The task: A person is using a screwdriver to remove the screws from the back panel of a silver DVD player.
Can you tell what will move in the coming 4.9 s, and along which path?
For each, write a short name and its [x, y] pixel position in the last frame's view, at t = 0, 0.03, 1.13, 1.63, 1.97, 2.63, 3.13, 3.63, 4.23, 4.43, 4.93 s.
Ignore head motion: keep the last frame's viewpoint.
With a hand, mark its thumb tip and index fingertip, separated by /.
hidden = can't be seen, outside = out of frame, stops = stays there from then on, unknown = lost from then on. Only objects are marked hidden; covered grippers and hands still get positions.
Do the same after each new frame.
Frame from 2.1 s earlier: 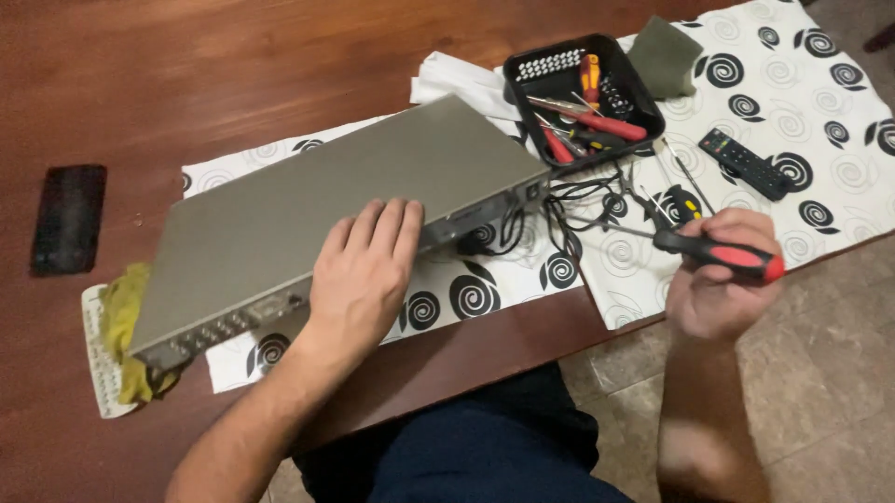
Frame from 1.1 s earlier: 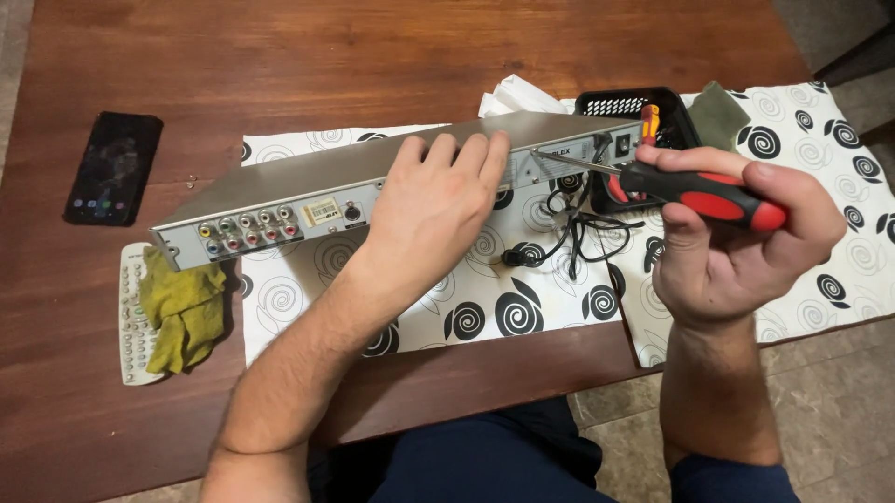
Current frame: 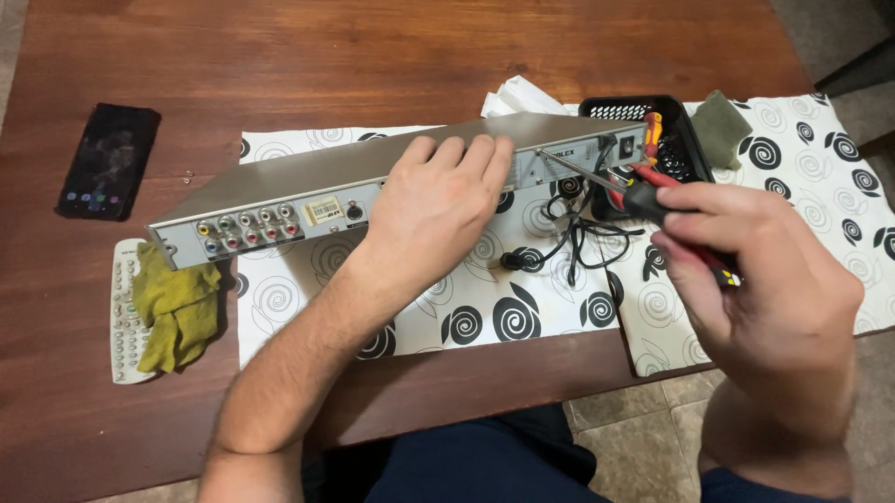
silver DVD player: [392, 186] [392, 186] [423, 210] [425, 211] [426, 209] [435, 208] [437, 213] [443, 210] [440, 210] [439, 210] [414, 187]
red and black screwdriver: [640, 200] [640, 200] [629, 268] [609, 288] [608, 292] [570, 304] [575, 297] [581, 299] [591, 301] [590, 304] [615, 225]
left hand: [471, 172]/[499, 139] [472, 171]/[498, 139] [524, 219]/[532, 193] [516, 232]/[525, 208] [513, 234]/[523, 208] [510, 232]/[524, 208] [508, 237]/[522, 213] [510, 238]/[518, 217] [503, 238]/[519, 218] [500, 236]/[519, 214] [486, 198]/[510, 170]
right hand: [666, 229]/[679, 226] [669, 233]/[673, 230] [640, 285]/[634, 258] [613, 305]/[615, 271] [626, 310]/[598, 281] [564, 308]/[552, 282] [573, 297]/[556, 270] [593, 316]/[570, 267] [594, 305]/[580, 294] [585, 310]/[593, 296] [574, 208]/[611, 216]

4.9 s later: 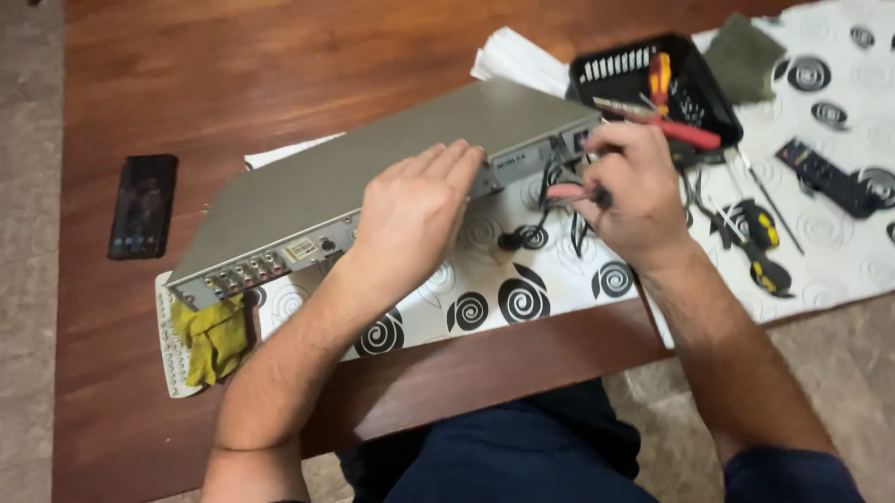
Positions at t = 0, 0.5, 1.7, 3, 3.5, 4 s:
silver DVD player: [385, 189] [362, 182] [362, 213] [358, 228] stops
red and black screwdriver: [598, 193] [580, 167] [749, 41] [652, 66] [656, 75] [618, 140]
left hand: [460, 186]/[478, 155] [437, 157]/[439, 134] [524, 209]/[462, 174] [518, 207]/[461, 187] stops
right hand: [551, 182]/[594, 184] [523, 164]/[560, 159] [734, 77]/[739, 21] [691, 91]/outside [690, 107]/outside [635, 168]/outside

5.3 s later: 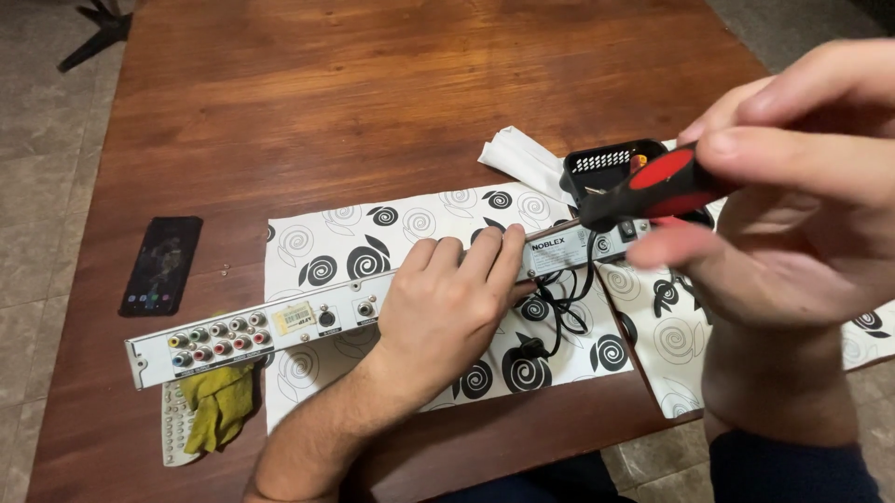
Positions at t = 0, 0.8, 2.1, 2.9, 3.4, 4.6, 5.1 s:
silver DVD player: [392, 296] [393, 291] [389, 290] [390, 286] [383, 279] [377, 284] [379, 286]
red and black screwdriver: [629, 197] [605, 161] [601, 176] [584, 195] [614, 197] [767, 151] [763, 161]
right hand: [638, 247]/[726, 142] [681, 191]/[767, 87] [637, 212]/[661, 127] [644, 237]/[656, 127] [623, 244]/[669, 148] [838, 111]/[807, 113] [829, 130]/[807, 142]

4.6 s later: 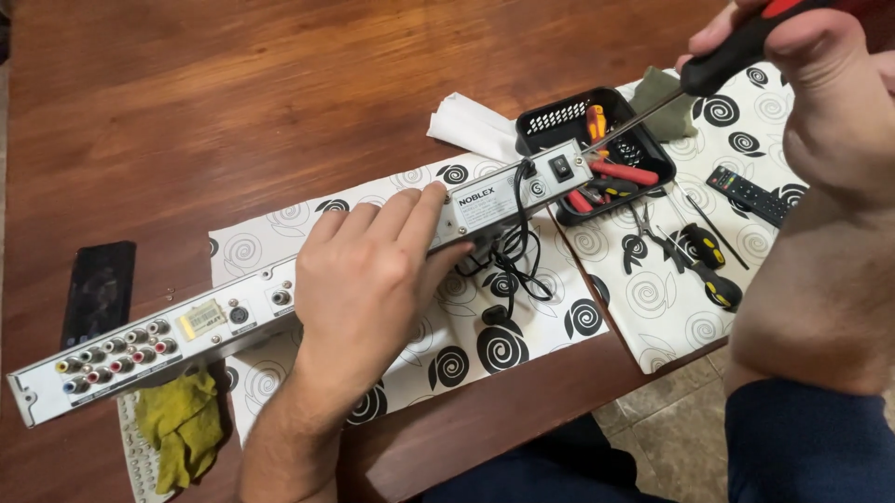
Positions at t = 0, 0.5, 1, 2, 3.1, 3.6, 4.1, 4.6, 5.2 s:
red and black screwdriver: [710, 70] [705, 82] [697, 78] [688, 70] [694, 70] [712, 50] [721, 56] [754, 67] [743, 42]
right hand: [779, 13]/[749, 19] [771, 35]/[750, 53] [744, 31]/[780, 2] [752, 3]/[765, 7] [759, 24]/[706, 36] outside [790, 43]/outside [757, 120]/[843, 8] [782, 13]/outside

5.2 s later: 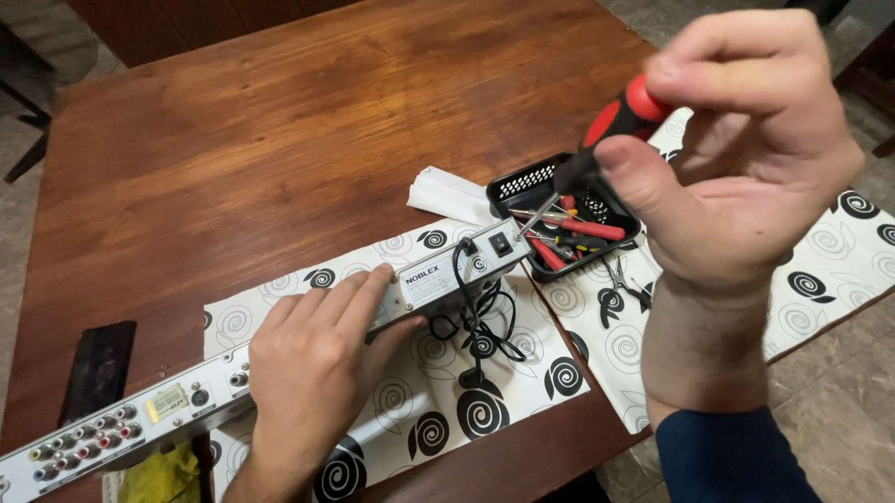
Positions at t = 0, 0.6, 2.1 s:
red and black screwdriver: [590, 154] [580, 154] [619, 217]
right hand: [610, 134]/[665, 82] [579, 161]/[646, 78] [521, 229]/[543, 238]

